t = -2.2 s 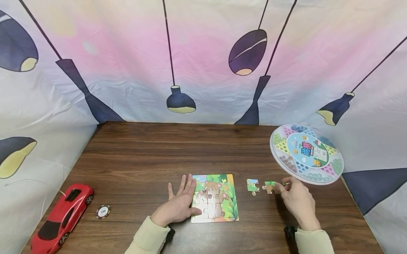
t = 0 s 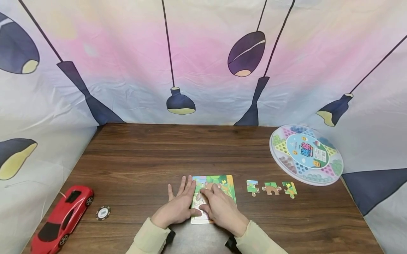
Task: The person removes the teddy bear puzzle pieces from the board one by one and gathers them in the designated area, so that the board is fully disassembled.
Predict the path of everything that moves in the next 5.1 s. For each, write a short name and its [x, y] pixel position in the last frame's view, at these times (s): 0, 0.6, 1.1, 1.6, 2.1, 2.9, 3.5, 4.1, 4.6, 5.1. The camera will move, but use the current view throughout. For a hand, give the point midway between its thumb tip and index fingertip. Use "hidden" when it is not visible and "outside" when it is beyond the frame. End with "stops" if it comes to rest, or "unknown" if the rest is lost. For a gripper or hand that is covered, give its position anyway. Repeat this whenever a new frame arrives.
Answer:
brown and green bear-paw edge puzzle piece: [198, 200] [198, 200] [198, 200] [198, 199] [199, 198] [200, 198] [200, 200] [204, 200] [228, 199] [254, 206]
right hand: [195, 200] [194, 198] [194, 199] [196, 201] [199, 201] [196, 199] [196, 201] [199, 201] [224, 199] [251, 202]

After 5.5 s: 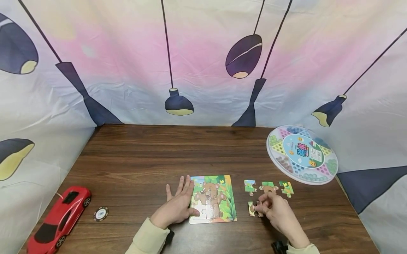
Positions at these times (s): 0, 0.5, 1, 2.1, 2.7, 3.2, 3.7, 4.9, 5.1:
right hand: [252, 205] [254, 205] [251, 204] [250, 204] [241, 200] [216, 200] [208, 195] stops

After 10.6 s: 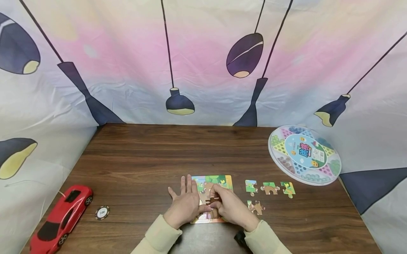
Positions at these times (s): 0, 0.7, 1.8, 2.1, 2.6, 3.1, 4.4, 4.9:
brown bear-body puzzle piece: [212, 199] [213, 203] [214, 192] [221, 182] [244, 185] [275, 201] [274, 206] [274, 206]
right hand: [207, 203] [207, 206] [204, 195] [215, 181] [240, 181] [272, 195] [272, 202] [271, 202]

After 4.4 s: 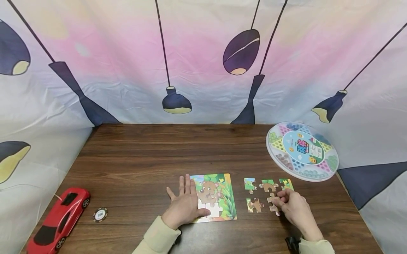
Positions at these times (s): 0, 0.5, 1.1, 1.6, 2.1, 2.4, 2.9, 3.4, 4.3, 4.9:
right hand: [271, 199] [270, 200] [270, 200] [265, 196] [228, 196] [217, 198] [215, 199] [216, 199] [215, 205] [217, 209]

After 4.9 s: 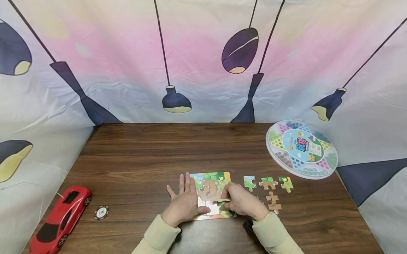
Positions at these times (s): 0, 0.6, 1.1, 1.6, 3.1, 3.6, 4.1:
green leafy edge puzzle piece with brown tab: [223, 199] [225, 198] [226, 198] [225, 195] [291, 199] stops
right hand: [217, 207] [218, 204] [219, 204] [219, 204] [288, 195] [294, 200] [295, 199]

